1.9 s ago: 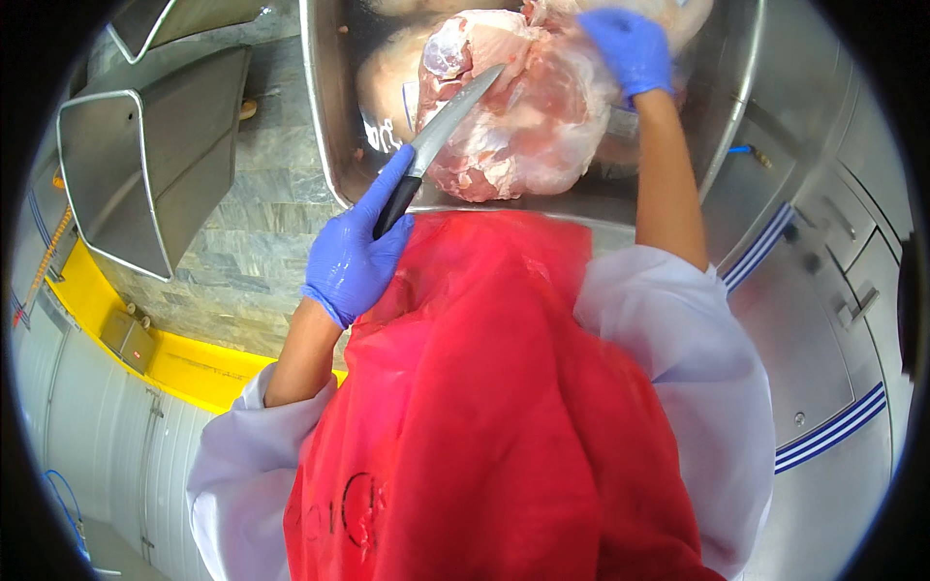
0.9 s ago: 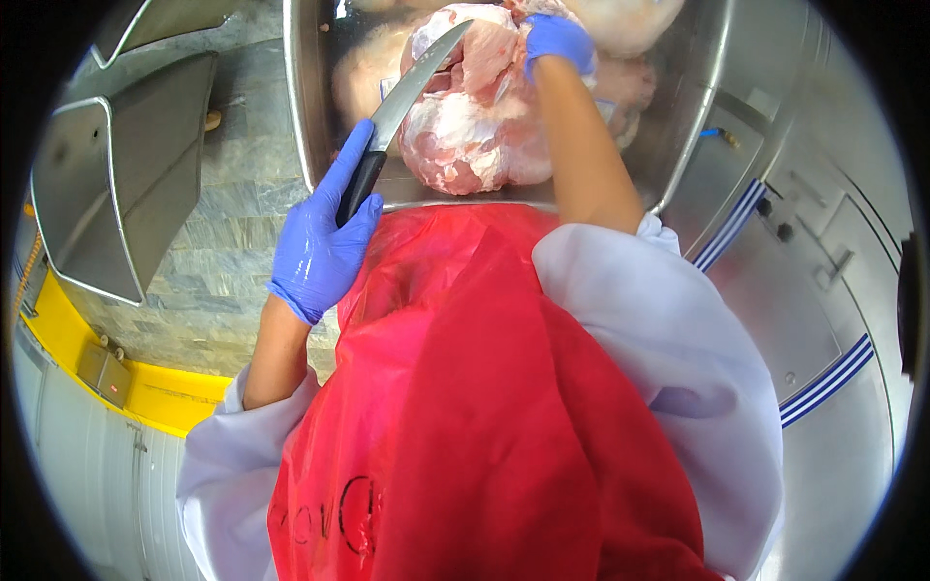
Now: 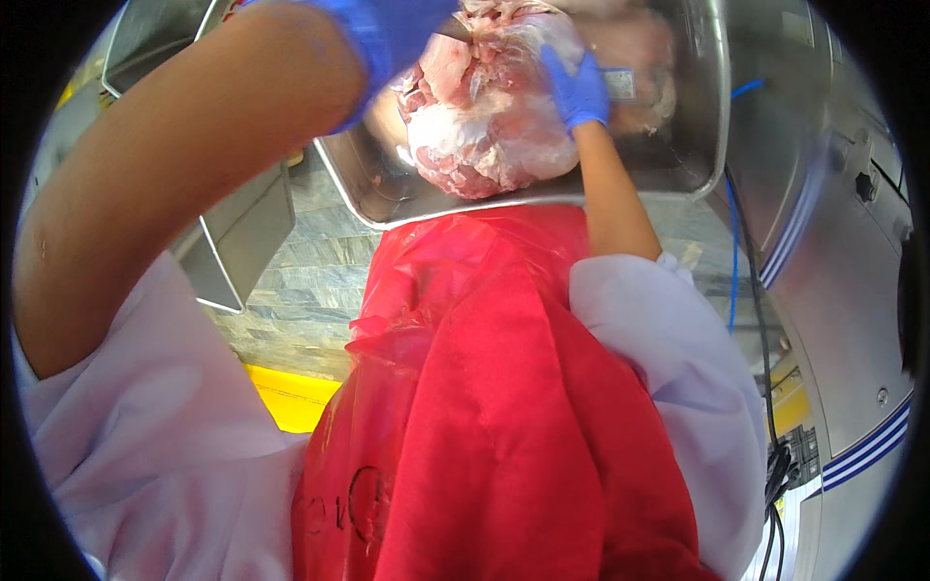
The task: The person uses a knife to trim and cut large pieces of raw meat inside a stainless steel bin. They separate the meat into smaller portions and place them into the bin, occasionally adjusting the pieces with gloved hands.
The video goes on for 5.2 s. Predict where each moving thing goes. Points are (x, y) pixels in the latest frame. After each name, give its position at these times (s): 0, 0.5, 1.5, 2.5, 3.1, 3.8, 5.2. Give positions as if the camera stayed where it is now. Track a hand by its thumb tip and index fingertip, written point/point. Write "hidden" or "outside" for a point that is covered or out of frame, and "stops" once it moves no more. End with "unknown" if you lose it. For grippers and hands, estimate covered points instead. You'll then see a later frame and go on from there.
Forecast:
black-handled butcher knife: (452, 26) (465, 37) hidden hidden (448, 66) (455, 75) (495, 87)
large red raw pork cut: (487, 105) (495, 117) (517, 112) (458, 29) (518, 52) (491, 75) (492, 68)
clear plastic meat wrapper: (552, 80) (543, 55) (570, 68) hidden (578, 38) (561, 48) (571, 50)
left hand: (397, 36)/(379, 38) (430, 60)/(418, 45) (472, 79)/(484, 53) (492, 64)/(489, 57) (468, 87)/(459, 72) (450, 134)/(453, 88) (497, 159)/(493, 102)
right hand: (541, 50)/(577, 49) (529, 53)/(570, 56) (546, 72)/(592, 79) (539, 72)/(576, 68) (561, 62)/(595, 69) (544, 76)/(593, 76) (552, 87)/(598, 78)

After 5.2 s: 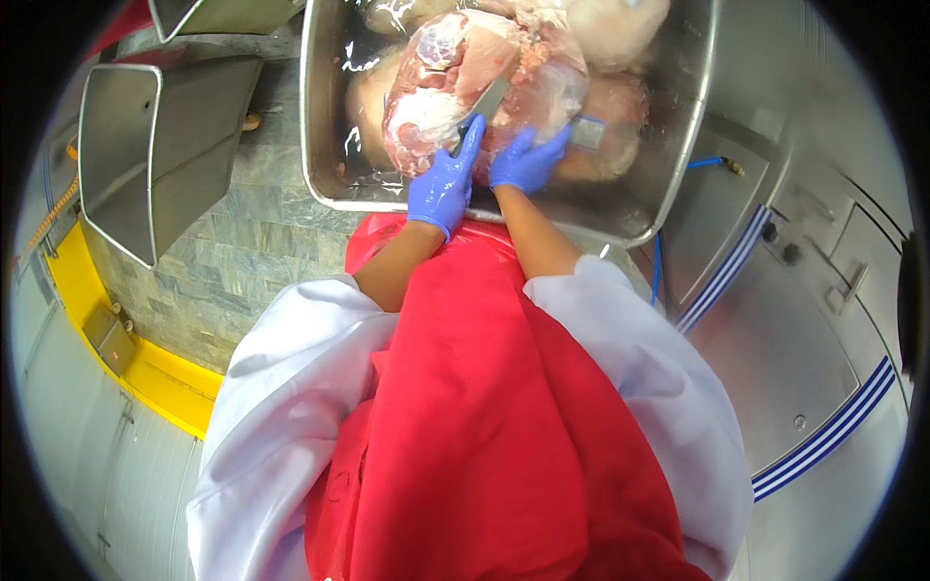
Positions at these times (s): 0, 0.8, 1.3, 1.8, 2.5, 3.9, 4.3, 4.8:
black-handled butcher knife: (481, 112) (498, 108) (465, 132) (366, 154) (336, 139) (482, 106) (501, 117) (440, 132)
large red raw pork cut: (480, 94) (470, 108) (483, 111) (482, 113) (479, 117) (505, 127) (506, 116) (506, 116)
clear plastic meat wrapper: (555, 99) (543, 89) (545, 90) (540, 96) (556, 83) (618, 129) (665, 157) (704, 169)
left hand: (459, 178)/(475, 124) (516, 158)/(487, 117) (464, 202)/(442, 151) (383, 235)/(357, 188) (357, 210)/(328, 162) (417, 178)/(454, 107) (427, 190)/(461, 121) (391, 223)/(398, 152)
right hand: (528, 126)/(569, 130) (531, 123)/(569, 116) (549, 92)/(571, 79) (484, 51)/(498, 39) (511, 40)/(513, 42) (659, 125)/(652, 122) (702, 158)/(697, 146) (734, 170)/(741, 148)

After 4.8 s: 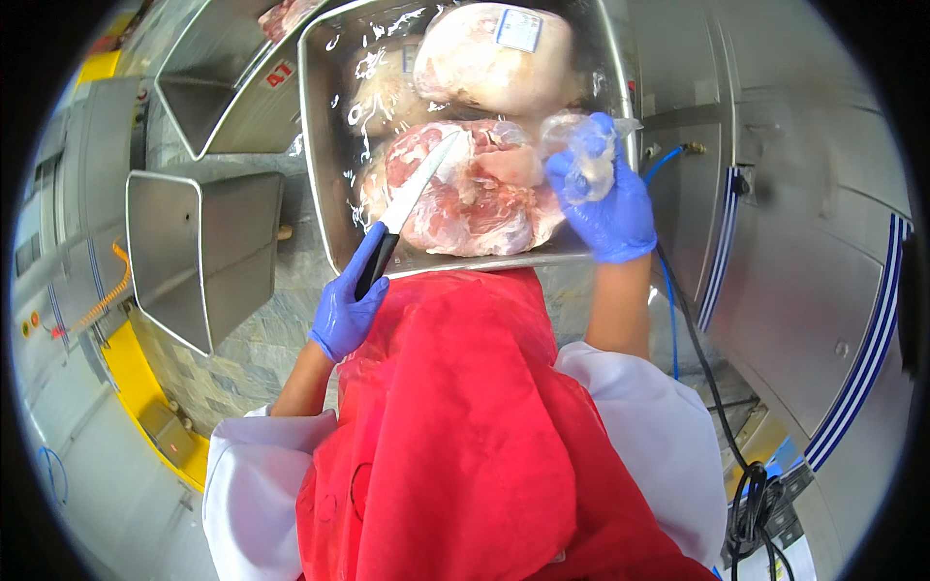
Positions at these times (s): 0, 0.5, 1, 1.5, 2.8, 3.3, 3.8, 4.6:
black-handled butcher knife: (403, 208) (316, 272) (245, 333) (229, 345) (441, 115) (415, 108) (367, 124) (510, 171)
clear plastic meat wrapper: (586, 153) (285, 191) (142, 231) hidden hidden hidden hidden hidden
left hand: (384, 282)/(377, 229) (324, 329)/(303, 292) (272, 367)/(249, 349) (259, 370)/(234, 361) (137, 377)/(97, 347) unknown
right hand: (615, 138)/(601, 117) (281, 160)/(279, 164) (141, 244)/(142, 232) (144, 237)/(147, 219) (412, 164)/(408, 173) (392, 159)/(388, 165) (352, 171)/(357, 177) (464, 192)/(460, 189)

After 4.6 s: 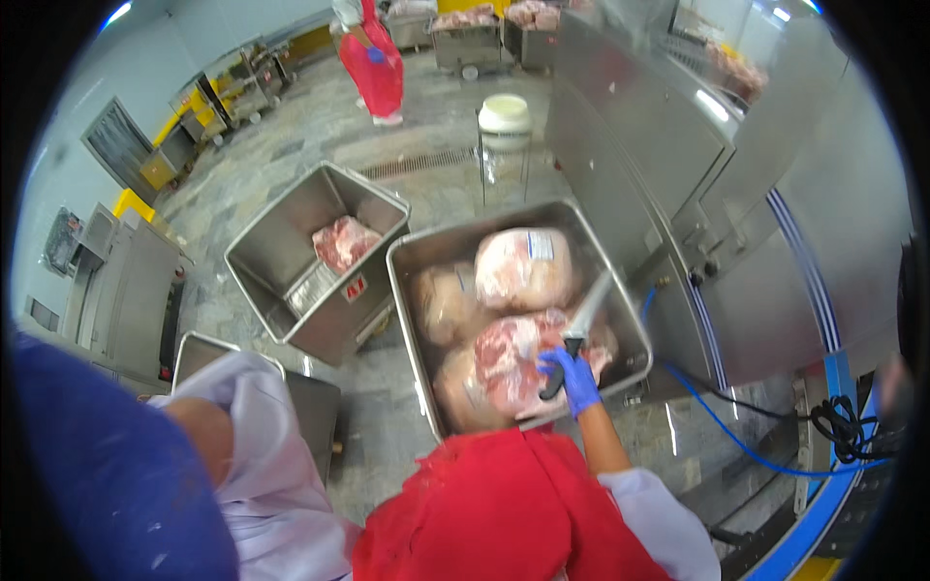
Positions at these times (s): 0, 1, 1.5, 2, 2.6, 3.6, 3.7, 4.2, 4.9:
black-handled butcher knife: (578, 330) (658, 400) (656, 408) (650, 437) (649, 440) (647, 432) (641, 426) (560, 365) (519, 382)
large red raw pork cut: (526, 363) (543, 371) (539, 373) (538, 379) (539, 375) (543, 367) (545, 363) (545, 363) (524, 375)
left hand: (119, 348)/(47, 288) (541, 355)/(541, 333) (570, 372)/(583, 360) (562, 370)/(569, 358) (576, 374)/(572, 369) (551, 394)/(568, 369) (554, 406)/(565, 386) (550, 402)/(542, 404) (504, 413)/(484, 405)
right hand: (554, 351)/(547, 353) (645, 406)/(632, 412) (644, 414)/(630, 420) (641, 434)/(629, 438) (640, 437)/(628, 441) (638, 431)/(623, 436) (631, 423)/(616, 430) (549, 386)/(538, 397) (578, 377)/(579, 369)

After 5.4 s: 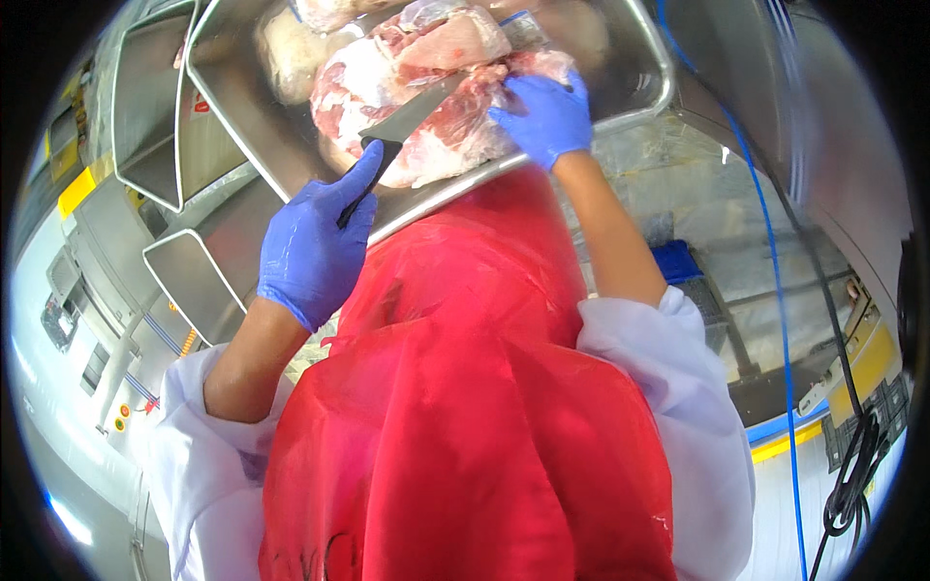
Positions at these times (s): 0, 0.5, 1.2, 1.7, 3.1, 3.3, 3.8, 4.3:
black-handled butcher knife: (395, 131) (430, 115) (351, 146) (335, 142) (337, 153) (339, 152) (349, 170) (377, 133)
large red raw pork cut: (432, 90) (432, 88) (421, 94) (421, 98) (429, 104) (429, 103) (420, 115) (420, 102)
left hand: (364, 202)/(373, 147) (411, 155)/(424, 116) (299, 233)/(302, 191) (283, 237)/(279, 198) (306, 233)/(296, 197) (310, 233)/(300, 197) (303, 264)/(302, 224) (336, 217)/(347, 166)
right hand: (491, 105)/(510, 80) (494, 111)/(510, 82) (488, 84)/(513, 62) (450, 64)/(462, 11) (472, 63)/(483, 67) (470, 68)/(490, 63) (539, 68)/(527, 73) (506, 139)/(516, 143)

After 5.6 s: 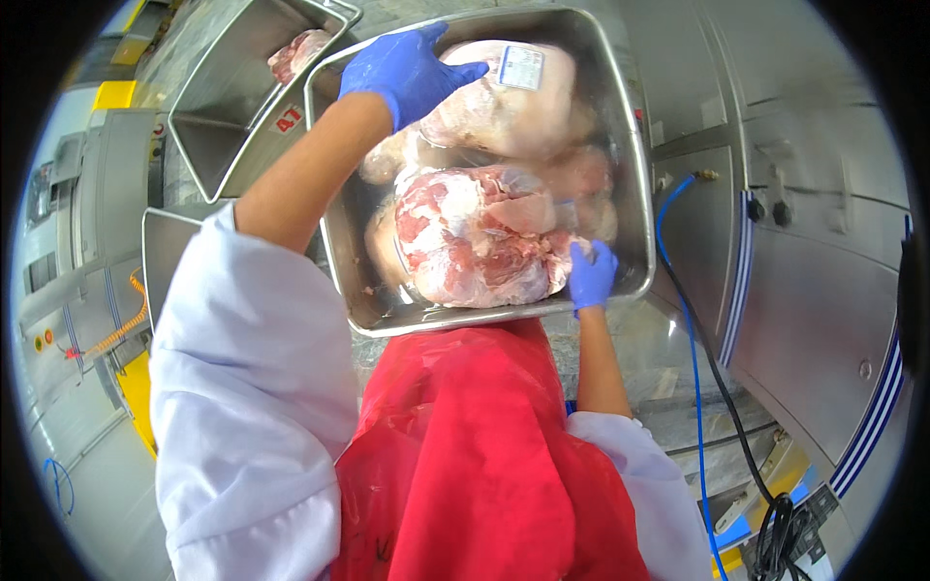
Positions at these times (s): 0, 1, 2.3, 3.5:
black-handled butcher knife: hidden (585, 126) (585, 126) outside
large red raw pork cut: (480, 237) (487, 241) (264, 94) (264, 94)
left hand: (468, 66)/(437, 29) (410, 233)/(439, 230) (284, 174)/(306, 165) unknown
right hand: (567, 247)/(590, 244) (585, 206)/(563, 221) (385, 173)/(385, 177) (601, 280)/(631, 280)

